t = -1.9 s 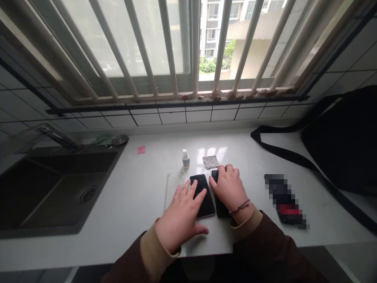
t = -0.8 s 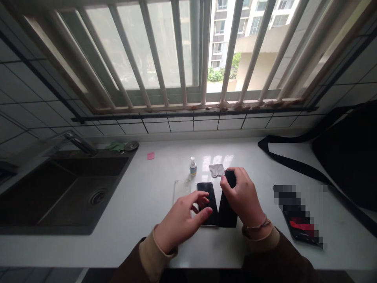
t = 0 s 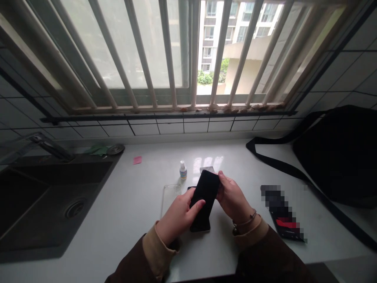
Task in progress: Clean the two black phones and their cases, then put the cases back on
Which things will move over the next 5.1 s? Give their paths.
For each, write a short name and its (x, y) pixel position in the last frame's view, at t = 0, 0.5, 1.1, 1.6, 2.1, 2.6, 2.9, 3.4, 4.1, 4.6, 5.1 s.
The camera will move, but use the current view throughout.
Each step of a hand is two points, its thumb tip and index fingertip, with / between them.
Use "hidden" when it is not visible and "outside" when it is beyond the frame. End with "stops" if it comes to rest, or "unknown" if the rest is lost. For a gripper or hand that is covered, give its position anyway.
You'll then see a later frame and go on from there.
black smartphone: (204, 197) (205, 198) (205, 195) (200, 190) (194, 188) (173, 183) (174, 184) (176, 184) (180, 183) (192, 179) (192, 186)
dark translucent phone case: (204, 197) (205, 198) (205, 195) (200, 190) (194, 188) (173, 184) (174, 184) (176, 184) (180, 184) (187, 182) (177, 175)
left hand: (206, 201)/(205, 199) (205, 206)/(203, 205) (205, 198)/(205, 189) (196, 191)/(198, 189) (190, 191)/(190, 190) (171, 191)/(173, 183) (169, 194)/(173, 184) (174, 193)/(175, 186) (179, 192)/(178, 189) (193, 198)/(188, 183) (180, 188)/(180, 177)
right hand: (219, 170)/(208, 175) (219, 173)/(209, 180) (220, 169)/(207, 176) (211, 178)/(198, 185) unknown

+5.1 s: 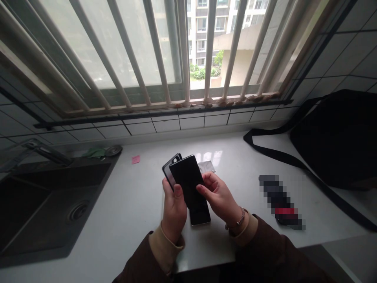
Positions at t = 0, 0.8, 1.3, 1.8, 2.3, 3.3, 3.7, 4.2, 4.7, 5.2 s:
black smartphone: (188, 182) (188, 183) (183, 181) (186, 182) (186, 183) (241, 183) (239, 186) stops
dark translucent phone case: (173, 171) (189, 183) (216, 177) (220, 197) (219, 197) (218, 202) stops
small spray bottle: (180, 164) (180, 164) (180, 164) (180, 164) (180, 164) (180, 164) (180, 164) (180, 164) (178, 167) (175, 171)
small clear bottle cap: (188, 150) (188, 150) (188, 150) (188, 150) (188, 150) (188, 150) (188, 150) (188, 150) (181, 155) (175, 159)
left hand: (176, 184)/(176, 173) (184, 178)/(191, 175) (175, 175)/(187, 173) (174, 176)/(185, 174) (176, 177)/(189, 175) (195, 189)/(200, 183) (195, 187)/(199, 181) (189, 183)/(194, 182) (182, 180)/(187, 184) (175, 178)/(181, 172)
right hand: (197, 186)/(200, 183) (203, 179)/(202, 183) (222, 170)/(222, 173) (227, 188)/(227, 186) (226, 187)/(226, 184) (238, 189)/(247, 179) (236, 192)/(243, 185) (209, 169)/(213, 162) (184, 158)/(188, 151) (178, 174)/(177, 163)

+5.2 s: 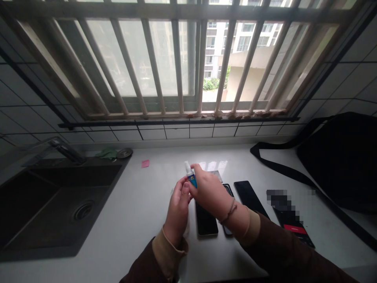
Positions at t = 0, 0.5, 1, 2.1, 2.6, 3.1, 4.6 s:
small spray bottle: (191, 177) (198, 200) (203, 206) (192, 196) (192, 195) hidden (194, 200)
grey cleaning cloth: (216, 175) (216, 175) (216, 175) (216, 175) (213, 177) (206, 192) (206, 187)
small clear bottle cap: (187, 166) (201, 184) (209, 165) (192, 174) stops
left hand: (188, 184)/(192, 179) (206, 197)/(205, 188) (205, 209)/(207, 214) (203, 198)/(201, 203) (203, 196)/(202, 198) unknown
right hand: (190, 180)/(189, 170) (197, 184)/(200, 182) (207, 163)/(209, 173) (202, 165)/(204, 165) (217, 170)/(217, 171) (211, 184)/(211, 184) (213, 184)/(215, 187)

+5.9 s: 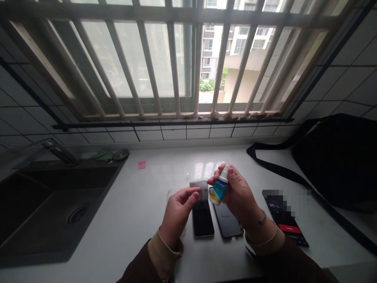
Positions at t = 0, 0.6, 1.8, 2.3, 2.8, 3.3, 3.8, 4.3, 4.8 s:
small spray bottle: (220, 186) (219, 188) (206, 198) (207, 197) (207, 190) (213, 164) (212, 167) stops
grey cleaning cloth: (199, 190) (194, 187) (196, 188) (195, 188) (190, 190) (189, 195) (188, 193) (194, 192) (210, 185)
clear phone case: (173, 196) (173, 196) (173, 196) (173, 196) hidden hidden hidden hidden (178, 212)
left hand: (197, 193)/(200, 189) (189, 185)/(189, 182) (187, 185)/(191, 182) (185, 183)/(193, 180) (192, 186)/(192, 183) (190, 186)/(191, 186) (184, 185)/(188, 185) (187, 184)/(190, 183) (168, 202)/(164, 210)
right hand: (229, 168)/(219, 171) (219, 174)/(211, 168) (200, 198)/(192, 184) (201, 196)/(194, 183) (202, 192)/(202, 175) (208, 168)/(210, 164) (215, 165)/(220, 153) (195, 183)/(193, 187) (207, 176)/(203, 179)

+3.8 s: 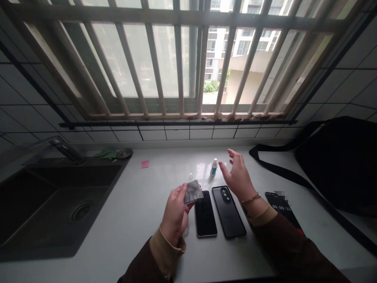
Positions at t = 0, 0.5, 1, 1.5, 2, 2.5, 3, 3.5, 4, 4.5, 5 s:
grey cleaning cloth: (193, 192) (195, 190) (204, 184) (206, 184) (205, 186) (206, 183) (198, 182) (197, 181) (184, 201) (190, 194) (192, 192)
clear phone case: hidden hidden (180, 211) (186, 189) (195, 187) (198, 197) (198, 195) (201, 201) (185, 195) (193, 197) (195, 196)
left hand: (188, 184)/(191, 184) (191, 183)/(193, 183) (171, 201)/(167, 209) (176, 182)/(177, 179) (182, 177)/(187, 180) (188, 181)/(193, 175) (195, 189)/(206, 178) (190, 188)/(203, 180) (175, 181)/(182, 175) (184, 183)/(191, 176) (185, 183)/(192, 175)
right hand: (219, 166)/(223, 154) (199, 182)/(197, 187) (210, 176)/(206, 179) (213, 175)/(209, 178) (211, 177)/(208, 180) (212, 176)/(208, 177) (203, 191)/(195, 180) (200, 195)/(191, 187) (192, 212)/(184, 215) (195, 202)/(185, 203) (198, 200)/(187, 198)

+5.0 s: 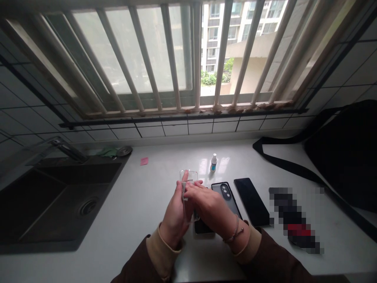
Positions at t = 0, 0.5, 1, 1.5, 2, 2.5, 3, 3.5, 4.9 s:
grey cleaning cloth: (187, 190) (186, 198) (207, 170) (182, 198) (182, 211) (186, 213) (195, 191) (191, 208) (188, 189)
clear phone case: (190, 194) (180, 190) (195, 199) (185, 193) (182, 191) (184, 192) (183, 192) (185, 192) (191, 196)
left hand: (181, 180)/(189, 172) (169, 177)/(178, 171) (187, 182)/(195, 176) (175, 179)/(184, 174) (171, 177)/(180, 175) (175, 178)/(182, 176) (173, 178)/(182, 176) (172, 178)/(181, 177) (183, 180)/(192, 178)
right hand: (193, 198)/(181, 197) (195, 192)/(189, 193) (208, 178)/(204, 171) (190, 206)/(181, 205) (188, 215)/(183, 216) (191, 211)/(185, 214) (200, 191)/(193, 190) (192, 203)/(188, 205) (196, 197)/(184, 197)

